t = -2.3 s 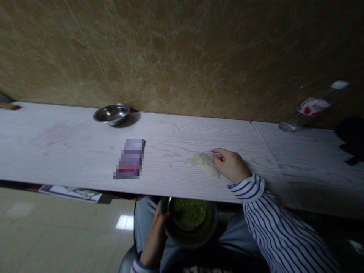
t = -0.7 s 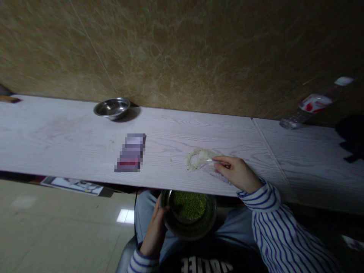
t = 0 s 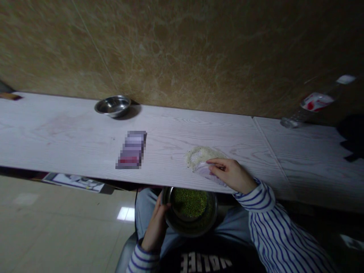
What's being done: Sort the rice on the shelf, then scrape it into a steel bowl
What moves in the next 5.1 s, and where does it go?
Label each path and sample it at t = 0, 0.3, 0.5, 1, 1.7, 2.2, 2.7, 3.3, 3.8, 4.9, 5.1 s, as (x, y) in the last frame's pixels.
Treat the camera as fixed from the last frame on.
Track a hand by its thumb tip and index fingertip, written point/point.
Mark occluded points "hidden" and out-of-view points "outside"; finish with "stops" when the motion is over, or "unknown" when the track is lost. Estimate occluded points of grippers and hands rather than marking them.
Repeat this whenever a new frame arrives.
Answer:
clear plastic protractor: (209, 171) (209, 174) (211, 172) (205, 171) (203, 167) (201, 167) (196, 170) (196, 173) (205, 171) (201, 171) (196, 172)
right hand: (210, 167)/(204, 163) (210, 170)/(204, 166) (211, 168)/(205, 164) (206, 167)/(200, 163) (205, 164)/(199, 160) (203, 164)/(197, 160) (199, 166)/(192, 163) (198, 170)/(193, 164) (207, 167)/(203, 161) (204, 168)/(197, 163) (200, 167)/(194, 162)

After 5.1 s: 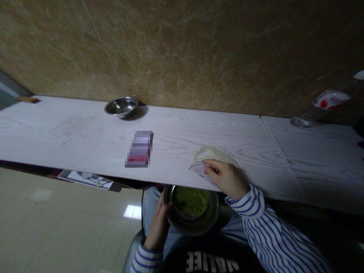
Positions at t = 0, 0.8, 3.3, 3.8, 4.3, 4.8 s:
clear plastic protractor: (202, 171) (198, 175) (205, 162) (200, 167) (197, 165) (197, 170)
steel bowl of green beans: (191, 208) (187, 206) hidden (186, 206) stops
pile of white rice: (214, 155) (214, 155) (207, 150) (208, 151) (212, 154) (212, 154)
right hand: (206, 167)/(200, 162) (200, 172)/(193, 167) (206, 158)/(200, 155) (202, 164)/(196, 159) (199, 161)/(193, 157) (199, 168)/(193, 163)

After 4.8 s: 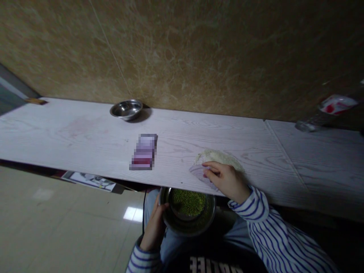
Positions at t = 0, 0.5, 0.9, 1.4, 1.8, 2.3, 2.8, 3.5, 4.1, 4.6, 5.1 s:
clear plastic protractor: (202, 174) (189, 183) (193, 167) (215, 165) (207, 161) (205, 163) (203, 165) (205, 165) (207, 163) (200, 160) (191, 171)
pile of white rice: (219, 159) (219, 159) (219, 159) (219, 153) (215, 151) (214, 151) (214, 152) (218, 153) (219, 154) (221, 156) (223, 158)
left hand: (166, 199)/(166, 184) (162, 201)/(163, 184) (163, 199)/(165, 186) (166, 198)/(166, 185) (165, 198)/(165, 184) (165, 198)/(165, 185) (164, 198)/(164, 185) (164, 198)/(163, 183) (165, 199)/(165, 184) (161, 198)/(161, 184) (159, 200)/(158, 184)
right hand: (204, 171)/(198, 167) (191, 178)/(184, 176) (196, 164)/(194, 158) (218, 160)/(214, 157) (209, 155)/(205, 153) (208, 158)/(203, 155) (206, 161)/(201, 158) (207, 160)/(203, 157) (210, 158)/(205, 155) (204, 157)/(199, 154) (194, 166)/(188, 163)

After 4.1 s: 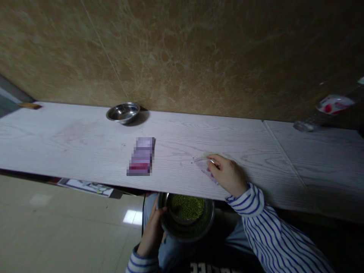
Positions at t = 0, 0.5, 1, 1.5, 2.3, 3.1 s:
clear plastic protractor: (206, 167) (199, 164) (190, 175) (199, 168) (203, 164) (196, 161)
right hand: (209, 162)/(204, 158) (204, 161)/(198, 157) (194, 171)/(187, 167) (201, 166)/(196, 159) (206, 159)/(201, 154) (200, 157)/(195, 153)

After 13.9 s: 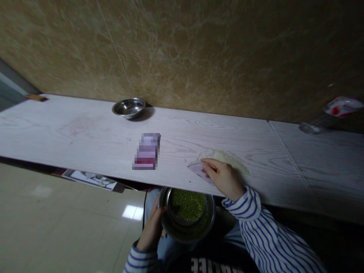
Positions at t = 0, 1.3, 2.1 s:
clear plastic protractor: (200, 171) (215, 167) (207, 166)
right hand: (204, 165)/(199, 161) (218, 162)/(213, 157) (211, 161)/(205, 157)

